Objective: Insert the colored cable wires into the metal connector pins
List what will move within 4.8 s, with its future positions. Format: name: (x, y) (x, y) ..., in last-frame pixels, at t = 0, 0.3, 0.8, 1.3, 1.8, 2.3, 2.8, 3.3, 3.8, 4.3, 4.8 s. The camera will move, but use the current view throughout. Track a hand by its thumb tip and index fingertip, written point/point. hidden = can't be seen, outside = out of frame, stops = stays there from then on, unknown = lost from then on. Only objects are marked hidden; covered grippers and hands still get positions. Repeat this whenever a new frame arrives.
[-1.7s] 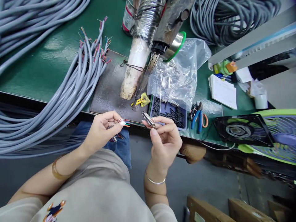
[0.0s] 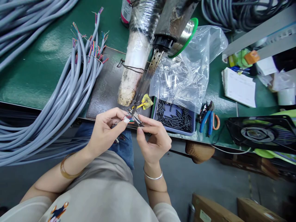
grey cable with colored wire ends: (125, 121) (126, 120) (125, 120) (125, 120) (124, 120) (124, 120) (124, 122) (124, 127) (123, 122) (124, 120) (124, 123)
thin silver solder wire: hidden hidden hidden hidden hidden hidden hidden (138, 123) (146, 121) (155, 120) (166, 118)
left hand: (131, 119)/(127, 125) (131, 119)/(127, 124) (130, 118)/(126, 124) (131, 118)/(126, 124) (130, 119)/(125, 125) (130, 120)/(126, 126) (130, 121)/(126, 126) (131, 128)/(123, 132) (128, 122)/(125, 126) (129, 119)/(127, 123) (130, 123)/(125, 126)
right hand: (138, 127)/(137, 130) (137, 126)/(137, 128) (136, 126)/(136, 127) (136, 125)/(137, 128) (135, 126)/(136, 130) (137, 125)/(138, 129) (135, 127)/(136, 131) (138, 127)/(138, 130) (134, 126)/(135, 128) (134, 123)/(134, 124) (152, 139)/(158, 136)

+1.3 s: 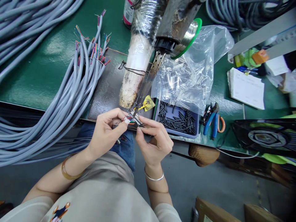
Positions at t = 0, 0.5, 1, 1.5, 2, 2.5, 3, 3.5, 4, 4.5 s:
metal multi-pin connector: (136, 119) (135, 119) (136, 119) (134, 120) (133, 124) (133, 118) (135, 117) (135, 121) (133, 119) (133, 118)
grey cable with colored wire ends: (126, 121) (126, 122) (126, 122) (125, 123) (125, 129) (124, 124) (125, 122) (125, 125) (124, 124) (124, 122)
thin silver solder wire: hidden hidden hidden hidden (140, 125) (148, 123) (157, 122) (168, 120) (138, 125) (137, 126)
left hand: (132, 120)/(127, 126) (131, 121)/(126, 127) (131, 122)/(127, 128) (131, 123)/(127, 128) (132, 130)/(124, 133) (129, 124)/(126, 128) (130, 121)/(128, 125) (131, 125)/(126, 128) (131, 124)/(125, 127) (130, 122)/(125, 125)
right hand: (137, 127)/(138, 130) (137, 128)/(137, 132) (139, 126)/(139, 131) (137, 129)/(137, 133) (139, 128)/(139, 132) (135, 128)/(136, 130) (135, 125)/(135, 126) (153, 141)/(159, 139) (137, 129)/(137, 133) (136, 128)/(137, 131)

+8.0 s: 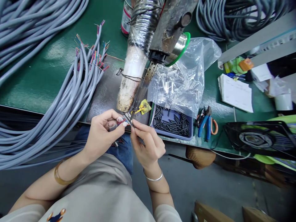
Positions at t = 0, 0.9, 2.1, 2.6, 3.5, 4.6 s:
metal multi-pin connector: (128, 120) (129, 123) (130, 120) (127, 128) (125, 135) (128, 122)
grey cable with colored wire ends: (120, 124) (121, 128) (122, 124) (117, 132) (107, 141) (118, 125)
thin silver solder wire: hidden (155, 119) hidden hidden (152, 131) (132, 128)
left hand: (130, 124)/(122, 125) (128, 128)/(121, 129) (131, 124)/(123, 126) (123, 137)/(123, 127) (116, 138)/(115, 133) (125, 127)/(122, 128)
right hand: (131, 129)/(130, 132) (152, 138)/(156, 136) (132, 130)/(131, 134) (133, 133)/(133, 137) (150, 147)/(159, 147) (132, 132)/(133, 137)

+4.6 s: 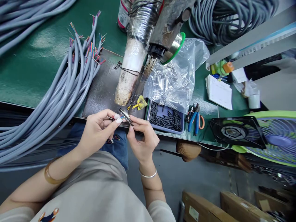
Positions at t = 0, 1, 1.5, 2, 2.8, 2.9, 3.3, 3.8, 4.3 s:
right hand: (130, 126)/(130, 131) (130, 126)/(130, 131) (131, 121)/(132, 126) (130, 121)/(131, 126) (130, 120)/(130, 124) (130, 120)/(130, 124) (129, 122)/(130, 128) (130, 119)/(129, 124) (130, 122)/(130, 128)

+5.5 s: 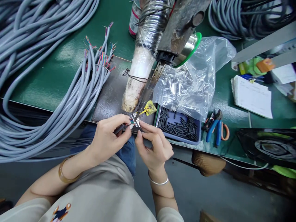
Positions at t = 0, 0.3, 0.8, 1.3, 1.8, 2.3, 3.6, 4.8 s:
metal multi-pin connector: (136, 121) (135, 118) (135, 118) (136, 121) (133, 131) (131, 141) (127, 140) (130, 127)
grey cable with colored wire ends: (125, 126) (124, 124) (124, 123) (126, 126) (126, 140) (116, 139) (114, 141) (120, 132)
thin silver solder wire: hidden hidden hidden hidden hidden hidden (159, 132) (159, 122)
left hand: (129, 125)/(131, 129) (127, 124)/(130, 125) (127, 124)/(131, 125) (128, 125)/(132, 128) (128, 140)/(134, 142) (123, 139)/(119, 137) (114, 146)/(113, 142) (126, 133)/(122, 134)
right hand: (138, 131)/(138, 137) (136, 127)/(136, 131) (135, 128)/(136, 133) (137, 131)/(138, 136) (138, 132)/(140, 138) (142, 147)/(139, 149) (144, 158)/(142, 158) (158, 145)/(165, 142)

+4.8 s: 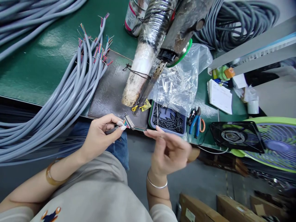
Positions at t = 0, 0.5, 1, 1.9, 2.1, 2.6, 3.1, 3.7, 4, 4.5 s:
metal multi-pin connector: (129, 121) (132, 115) (134, 115) (133, 115) (133, 114) (135, 113) (134, 114) (133, 114) (134, 118) (129, 121)
grey cable with colored wire ends: (119, 126) (121, 121) (123, 119) (122, 119) (122, 118) (124, 117) (123, 117) (122, 119) (122, 124) (118, 128)
thin silver solder wire: (158, 115) (136, 122) (153, 112) (154, 111) (153, 110) (152, 109) (152, 108) (152, 109) (151, 112) (149, 122)
left hand: (126, 127)/(121, 128) (127, 120)/(125, 123) (127, 118)/(127, 121) (126, 118)/(126, 119) (126, 117)/(127, 119) (128, 117)/(128, 118) (127, 117)/(127, 119) (127, 119)/(128, 121) (126, 125)/(130, 125) (125, 129)/(126, 131)
right hand: (156, 136)/(163, 133) (136, 125)/(135, 129) (136, 123)/(136, 127) (135, 124)/(135, 129) (134, 123)/(135, 127) (134, 121)/(136, 124) (134, 121)/(135, 123) (134, 122)/(134, 126) (136, 126)/(136, 129) (147, 139)/(144, 140)

